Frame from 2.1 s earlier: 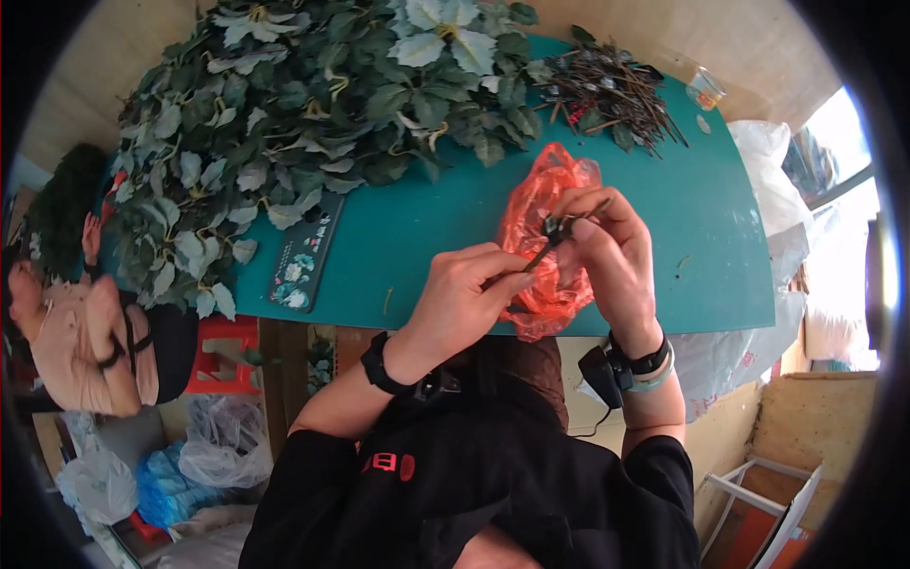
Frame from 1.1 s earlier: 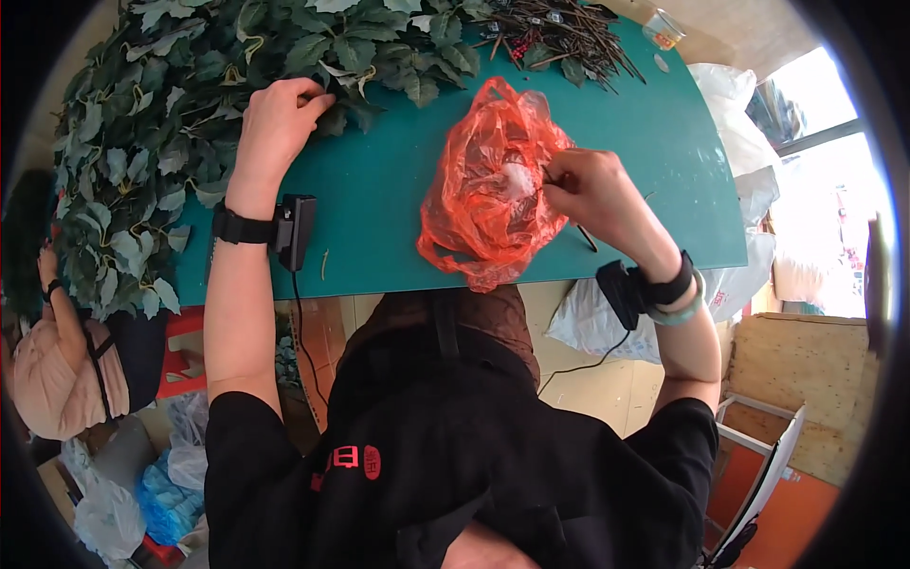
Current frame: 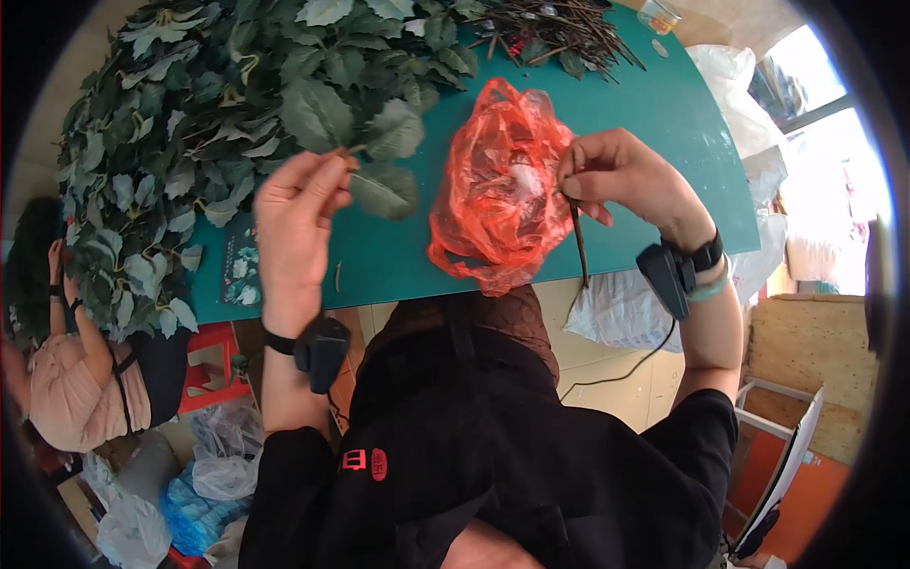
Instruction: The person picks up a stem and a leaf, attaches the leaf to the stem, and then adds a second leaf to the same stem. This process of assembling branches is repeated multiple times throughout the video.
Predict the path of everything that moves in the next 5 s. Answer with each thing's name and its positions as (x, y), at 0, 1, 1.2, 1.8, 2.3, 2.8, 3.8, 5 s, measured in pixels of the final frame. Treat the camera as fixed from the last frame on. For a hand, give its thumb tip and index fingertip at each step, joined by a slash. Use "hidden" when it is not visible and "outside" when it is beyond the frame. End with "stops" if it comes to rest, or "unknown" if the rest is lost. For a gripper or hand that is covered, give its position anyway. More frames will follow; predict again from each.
brown branched stem with tag: (574, 216) (419, 219) (410, 221) (402, 234) (402, 246) (380, 253) (403, 209) hidden
green three-leaf sprig: (361, 145) (406, 206) (393, 208) (384, 221) (382, 230) (381, 224) (402, 189) hidden
left hand: (335, 163)/(337, 152) (387, 218)/(361, 184) (386, 225)/(355, 191) (364, 222)/(377, 205) (375, 237)/(373, 222) (365, 236)/(369, 220) (394, 243)/(391, 223) (233, 427)/(224, 429)
right hand: (571, 192)/(581, 197) (414, 220)/(412, 212) (407, 223)/(405, 211) (401, 231)/(392, 222) (390, 244)/(390, 235) (385, 236)/(399, 235) (415, 206)/(422, 182) (636, 68)/(642, 68)

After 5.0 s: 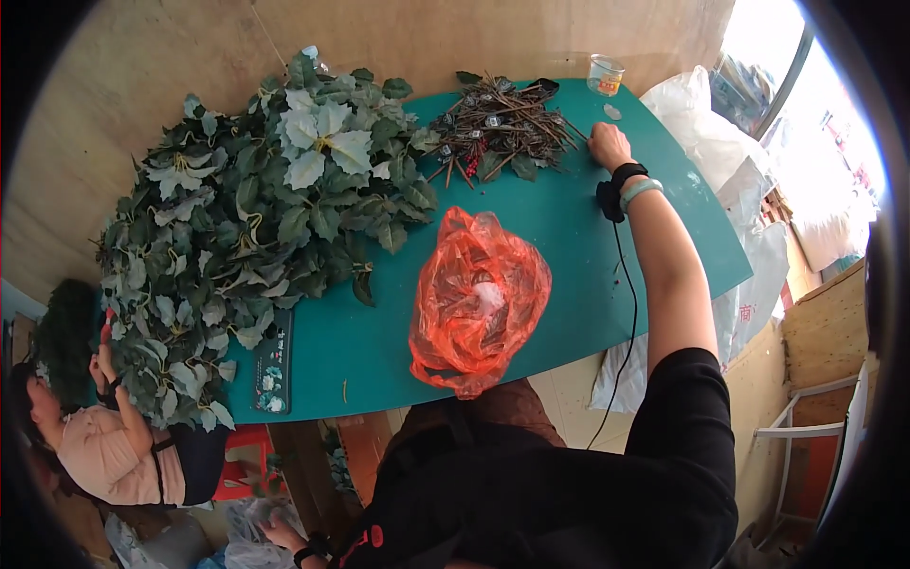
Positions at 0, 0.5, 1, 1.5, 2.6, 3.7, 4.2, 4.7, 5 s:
brown branched stem with tag: (580, 134) (582, 152) (483, 290) (463, 339) (557, 315) (538, 297) (522, 346) (477, 375) (472, 378)
green three-leaf sprig: hidden hidden hidden hidden hidden (308, 232) (348, 306) (337, 330) (334, 325)
left hand: (265, 514)/(256, 515) (302, 364)/(300, 347) (490, 314)/(506, 311) (452, 362)/(457, 371) (366, 284)/(368, 267) (300, 227)/(297, 217) (322, 311)/(320, 301) (305, 318)/(296, 314) (317, 335)/(310, 343)
right hand: (592, 139)/(598, 137) (601, 194)/(605, 202) (525, 319)/(538, 295) (465, 354)/(459, 327) (554, 310)/(560, 307) (520, 277)/(526, 271) (523, 324)/(526, 321) (480, 360)/(483, 355) (476, 368)/(478, 361)

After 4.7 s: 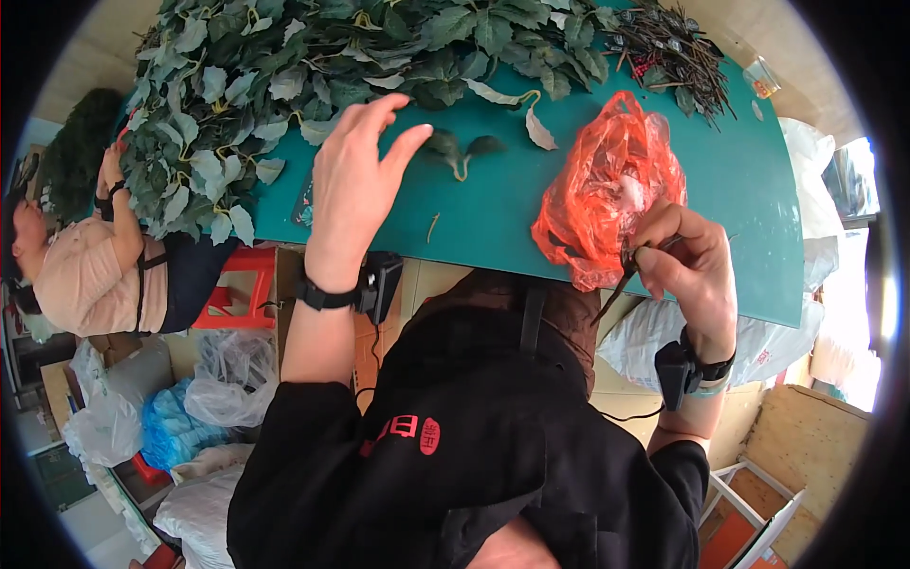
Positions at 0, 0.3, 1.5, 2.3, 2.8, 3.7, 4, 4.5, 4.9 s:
brown branched stem with tag: (630, 270) (624, 272) (550, 254) (543, 225) (542, 221) (545, 221) (550, 214) (542, 215) (541, 198)
green three-leaf sprig: (458, 154) (445, 149) (519, 208) (519, 210) (519, 207) (523, 202) (522, 194) (521, 198) (559, 173)
left hand: (424, 124)/(406, 117) (420, 152)/(398, 163) (501, 221)/(470, 226) (502, 238)/(467, 241) (507, 241)/(482, 237) (504, 205)/(507, 195) (501, 197)/(504, 185) (510, 201)/(509, 190) (513, 209)/(514, 187)
right hand: (641, 256)/(647, 252) (634, 262)/(640, 256) (534, 266)/(536, 256) (540, 226)/(544, 219) (533, 220)/(540, 214) (525, 219)/(534, 215) (527, 212)/(535, 205) (529, 214)/(538, 207) (557, 187)/(564, 189)

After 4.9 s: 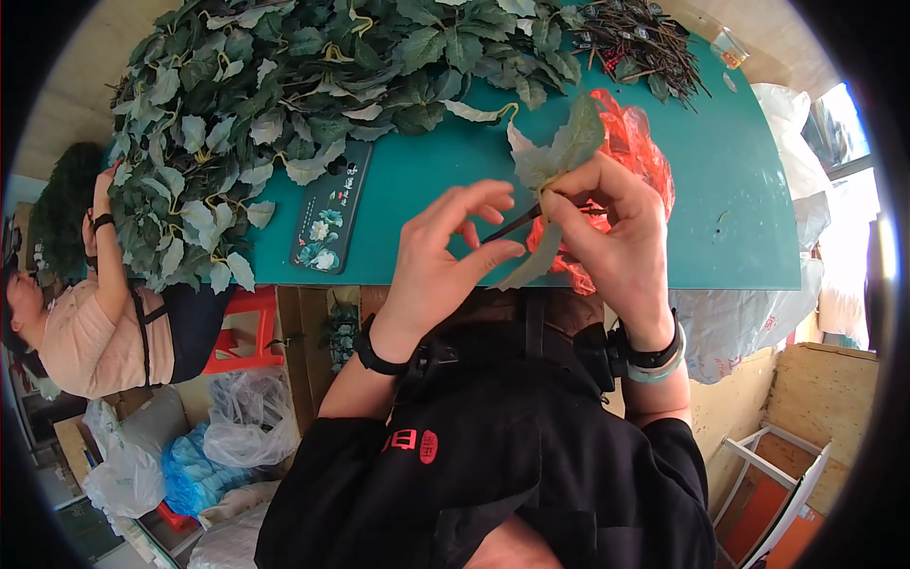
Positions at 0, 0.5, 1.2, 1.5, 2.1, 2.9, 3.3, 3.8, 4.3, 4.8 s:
brown branched stem with tag: (533, 213) (489, 190) (470, 206) (239, 278) hidden hidden hidden hidden hidden hidden
green three-leaf sprig: (547, 185) (489, 145) (469, 176) (220, 252) hidden hidden hidden hidden hidden hidden
brown branched stem with tag: hidden hidden hidden hidden hidden (722, 115) (660, 164) (659, 218) (644, 212) (701, 231)
left hand: (506, 226)/(505, 205) (487, 222)/(495, 216) (450, 251)/(461, 244) (265, 294)/(268, 277) (253, 372)/(241, 366) (587, 148)/(594, 135) (675, 200)/(676, 204) (644, 242)/(635, 235) (631, 242)/(625, 240) (517, 114)/(527, 98)
right hand: (547, 201)/(555, 201) (557, 198)/(567, 148) (561, 200)/(561, 181) (580, 106)/(580, 90) (631, 77)/(630, 72) (734, 148)/(733, 138) (671, 229)/(680, 184) (663, 237)/(669, 170) (669, 200)/(667, 196) (699, 214)/(705, 214)

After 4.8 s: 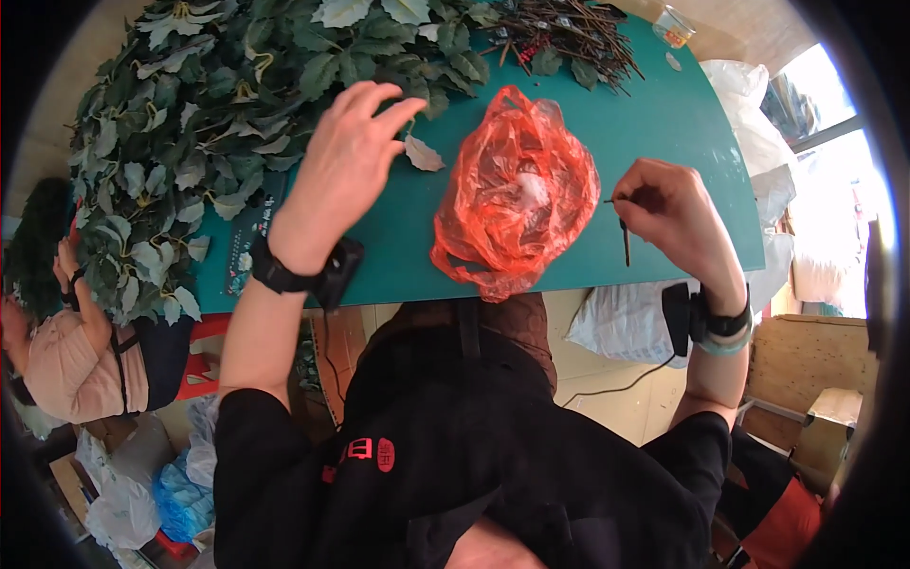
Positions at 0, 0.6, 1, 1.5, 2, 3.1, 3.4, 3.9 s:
green three-leaf sprig: (414, 147) (399, 152) (396, 194) (424, 192) (420, 217) (413, 220) (407, 222) (399, 222)
brown branched stem with tag: (624, 225) (579, 216) (591, 207) (554, 300) (448, 266) (419, 231) (421, 236) (409, 235)
left hand: (409, 129)/(418, 111) (382, 137)/(387, 129) (382, 176)/(387, 167) (413, 188)/(417, 181) (411, 202)/(408, 181) (394, 228)/(394, 210) (381, 234)/(384, 211) (372, 224)/(386, 209)
right hand: (622, 206)/(628, 205) (552, 187)/(562, 180) (580, 184)/(587, 183) (554, 284)/(560, 275) (448, 260)/(453, 252) (411, 231)/(411, 219) (409, 234)/(410, 229) (399, 234)/(398, 227)

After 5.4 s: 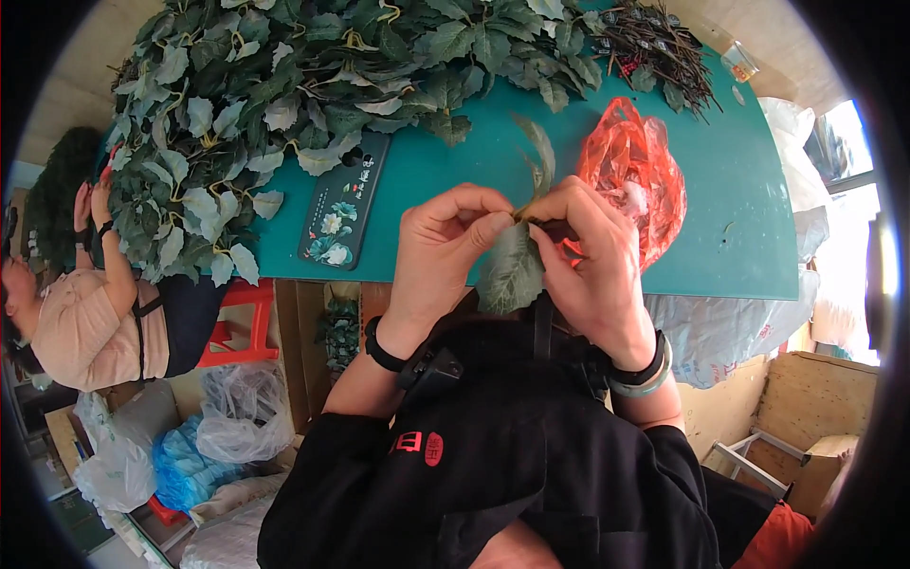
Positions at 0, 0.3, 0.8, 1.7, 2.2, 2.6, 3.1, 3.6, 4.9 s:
green three-leaf sprig: (520, 220) (531, 239) (554, 188) (132, 322) hidden hidden hidden hidden hidden
brown branched stem with tag: (542, 228) (543, 239) (562, 200) (156, 331) hidden hidden hidden hidden hidden
brown branched stem with tag: hidden hidden hidden hidden (664, 53) (699, 93) (704, 135) (656, 177) (699, 232)
left hand: (505, 219)/(505, 207) (513, 237)/(514, 222) (533, 239)/(538, 220) (183, 335)/(178, 322) (238, 377)/(221, 372) (395, 180)/(399, 159) (670, 200)/(670, 181) (631, 234)/(633, 223) (409, 38)/(375, 13)
right hand: (535, 230)/(536, 218) (531, 247)/(536, 239) (571, 202)/(582, 163) (700, 90)/(701, 71) (674, 59)/(680, 60) (697, 98)/(707, 108) (695, 169)/(704, 180) (688, 182)/(691, 151) (701, 215)/(705, 212)

